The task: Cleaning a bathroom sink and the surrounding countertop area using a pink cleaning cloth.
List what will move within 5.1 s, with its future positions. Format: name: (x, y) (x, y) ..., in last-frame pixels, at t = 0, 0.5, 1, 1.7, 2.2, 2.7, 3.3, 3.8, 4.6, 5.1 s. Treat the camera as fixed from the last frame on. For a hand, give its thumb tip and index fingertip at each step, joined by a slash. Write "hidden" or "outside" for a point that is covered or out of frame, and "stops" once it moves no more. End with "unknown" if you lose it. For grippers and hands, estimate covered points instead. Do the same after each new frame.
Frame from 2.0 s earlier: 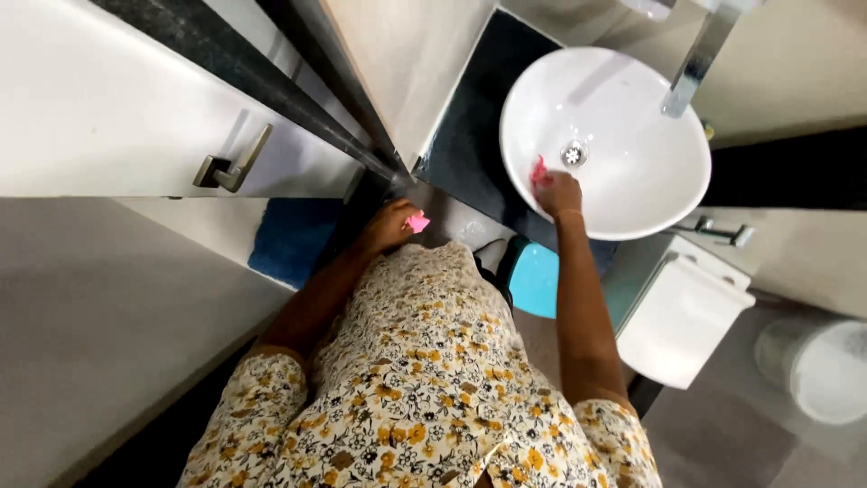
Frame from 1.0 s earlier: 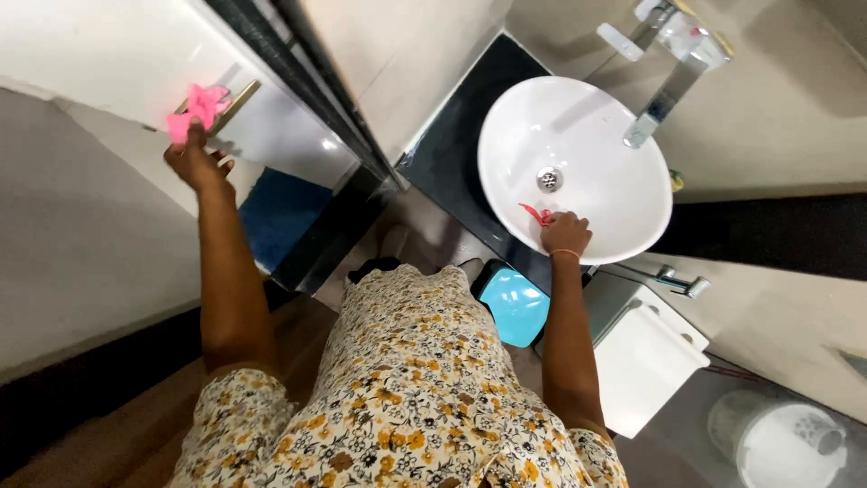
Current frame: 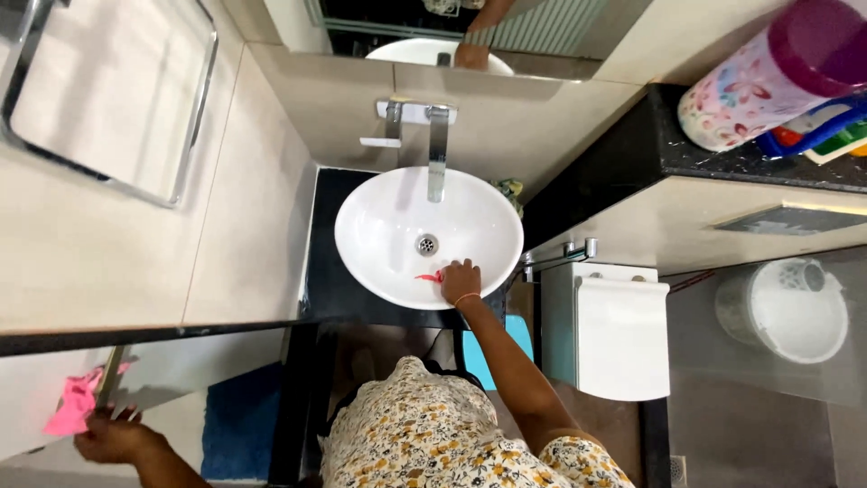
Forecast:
light pink cloth: (76, 403) (72, 376) (121, 334) stops
dark pink ragged cleaning cloth: (436, 277) (436, 274) (432, 276) (434, 284) (392, 295) (389, 307) (355, 270) (364, 271) (337, 267) (357, 213)
left hand: (81, 414)/(90, 409) (85, 389)/(100, 394) (154, 395)/(163, 380) (413, 294)/(414, 284) (405, 310)/(398, 280) (382, 312)/(373, 308) (385, 297)/(368, 273) (381, 290)/(378, 285) (352, 284)/(346, 267) (348, 203)/(343, 211)
right hand: (446, 276)/(445, 278) (446, 276)/(445, 281) (436, 277)/(443, 280) (429, 292)/(437, 283) (404, 293)/(403, 285) (410, 290)/(408, 288) (406, 300)/(400, 286) (415, 293)/(409, 284) (430, 296)/(423, 286) (427, 294)/(423, 284)

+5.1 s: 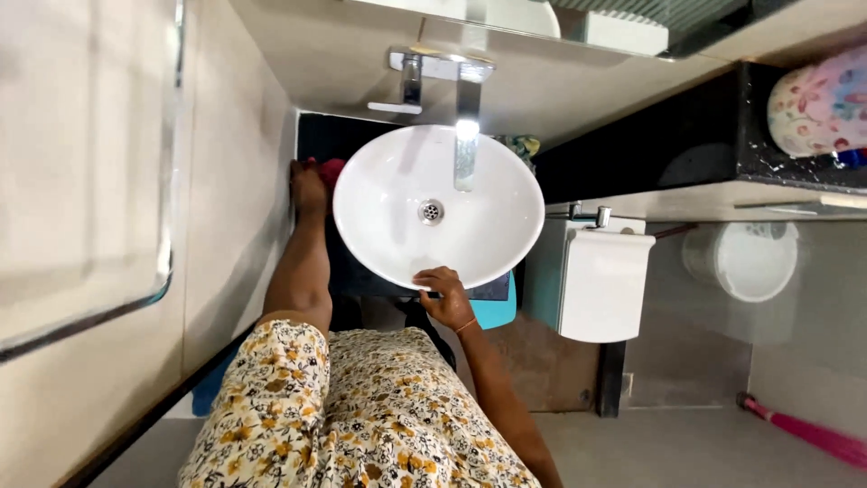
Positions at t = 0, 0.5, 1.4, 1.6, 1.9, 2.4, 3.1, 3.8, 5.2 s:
dark pink ragged cleaning cloth: (327, 169) (313, 145) (399, 249) (402, 277) (409, 290) (395, 311) (383, 300) (306, 279) (380, 308)
left hand: (314, 159)/(310, 167) (326, 151)/(326, 143) (408, 265)/(406, 262) (413, 291)/(408, 288) (417, 291)/(415, 284) (389, 324)/(391, 297) (390, 305)/(375, 283) (324, 289)/(306, 267) (369, 320)/(378, 305)
right hand: (421, 292)/(416, 282) (421, 301)/(413, 292) (467, 293)/(462, 284) (465, 282)/(461, 272) (463, 265)/(458, 255) (443, 270)/(445, 256) (413, 307)/(406, 289) (410, 313)/(397, 298) (398, 313)/(396, 294)

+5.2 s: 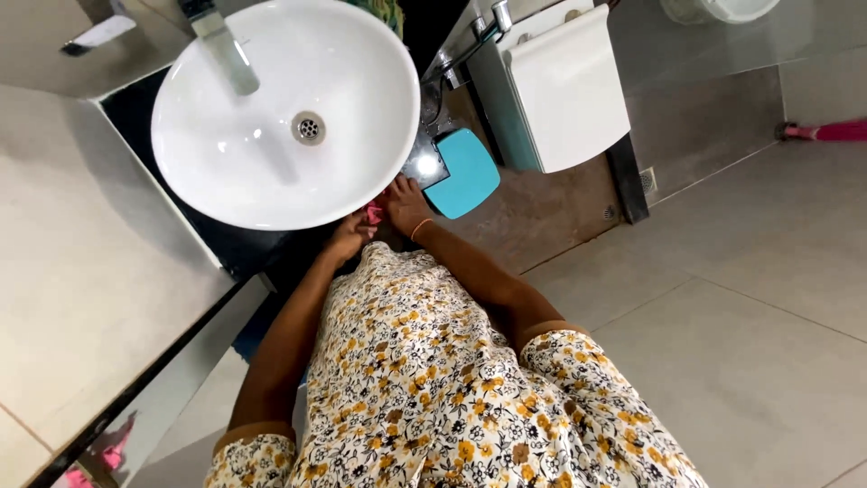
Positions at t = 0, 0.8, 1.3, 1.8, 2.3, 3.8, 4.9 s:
dark pink ragged cleaning cloth: (373, 213) (396, 180) (383, 188) (393, 175) (402, 121) hidden (397, 208)
left hand: (373, 232)/(374, 214) (378, 239)/(385, 224) (379, 204)/(378, 153) (373, 207)/(373, 165) (381, 218)/(378, 172) stops
right hand: (387, 205)/(374, 189) (387, 128)/(389, 109) (386, 200)/(389, 175) (400, 174)/(400, 146) (389, 139)/(393, 118) (386, 119)/(383, 96) (402, 217)/(398, 196)

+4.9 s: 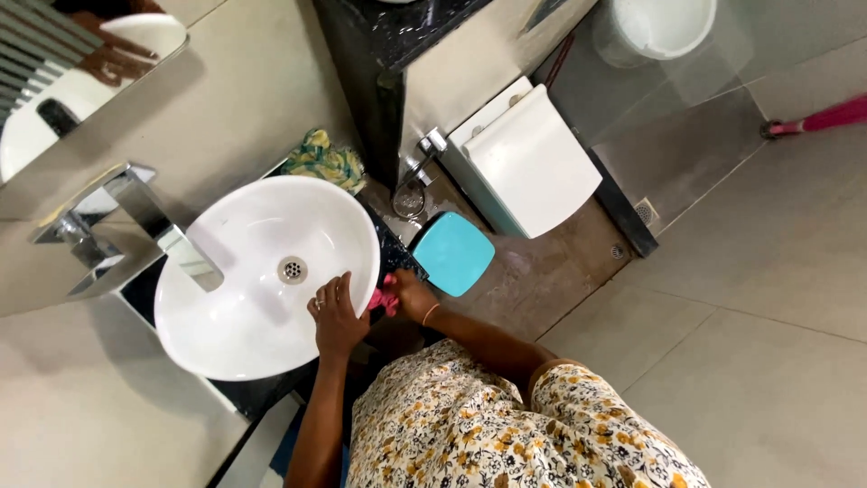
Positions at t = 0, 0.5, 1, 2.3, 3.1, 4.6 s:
dark pink ragged cleaning cloth: (385, 296) (375, 218) hidden (353, 301) (258, 362) (207, 304)
left hand: (366, 311)/(346, 273) (367, 317)/(347, 280) (369, 315)/(343, 281) (321, 383)/(307, 364) (298, 368)/(280, 354) (238, 303)/(209, 299)
right hand: (392, 302)/(383, 285) (364, 237)/(363, 222) (360, 210)/(351, 211) (350, 305)/(350, 278) (333, 373)/(315, 374) (279, 352)/(274, 354)

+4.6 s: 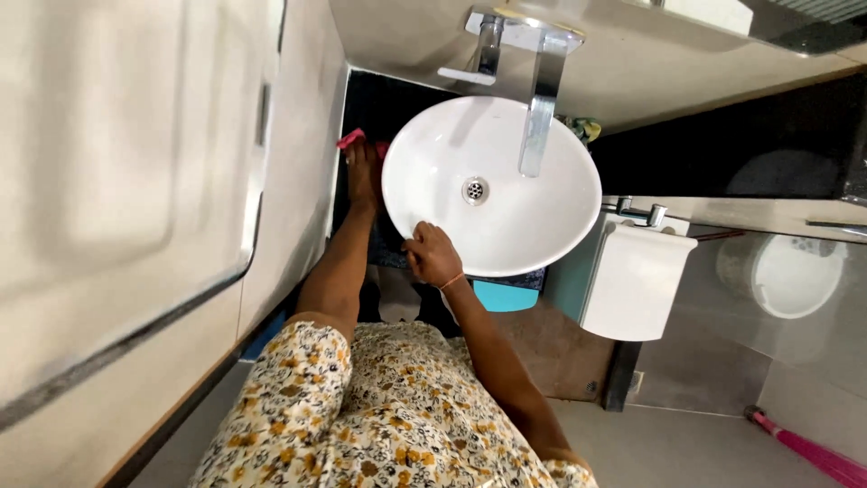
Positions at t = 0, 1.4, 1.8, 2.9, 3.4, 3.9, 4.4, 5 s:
dark pink ragged cleaning cloth: (362, 142) (385, 130) (377, 216) (369, 241) (373, 244) (372, 249) (395, 255) (459, 279)
left hand: (378, 167)/(366, 141) (399, 155)/(400, 148) (380, 242)/(382, 223) (379, 263)/(382, 247) (383, 264)/(386, 244) (383, 264)/(387, 246) (420, 274)/(419, 240) (437, 285)/(455, 257)
right hand: (409, 253)/(407, 250) (411, 253)/(409, 254) (410, 258)/(408, 257) outside/(593, 487) (562, 446)/(580, 435) (524, 404)/(546, 395) (455, 311)/(458, 308) (462, 309)/(477, 273)

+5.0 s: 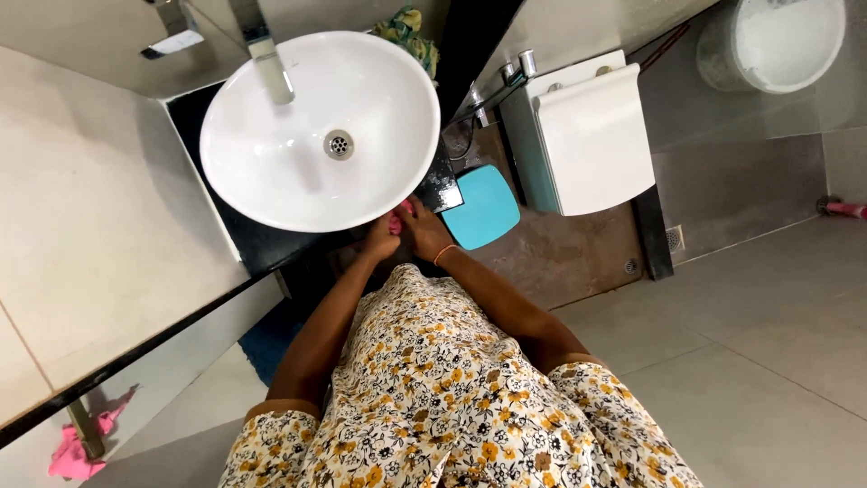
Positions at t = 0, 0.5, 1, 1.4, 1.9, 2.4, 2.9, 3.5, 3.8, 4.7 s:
dark pink ragged cleaning cloth: (400, 216) (396, 218) (410, 217) (417, 222) (422, 212) (454, 199) (422, 215) (417, 214) (437, 196) (432, 193)
left hand: (394, 235)/(393, 200) (381, 247)/(389, 220) (393, 243)/(400, 236) (401, 218)/(400, 207) (403, 213)/(415, 216) (410, 230)/(412, 224) (399, 221)/(398, 221) (425, 236)/(426, 214) (408, 233)/(408, 222) (357, 230)/(361, 223)
right hand: (411, 239)/(396, 199) (417, 224)/(405, 203) (418, 227)/(424, 222) (422, 235)/(422, 212) (426, 220)/(428, 200) (461, 198)/(462, 181) (425, 214)/(422, 204) (415, 233)/(411, 198) (426, 201)/(432, 175) (429, 203)/(423, 181)

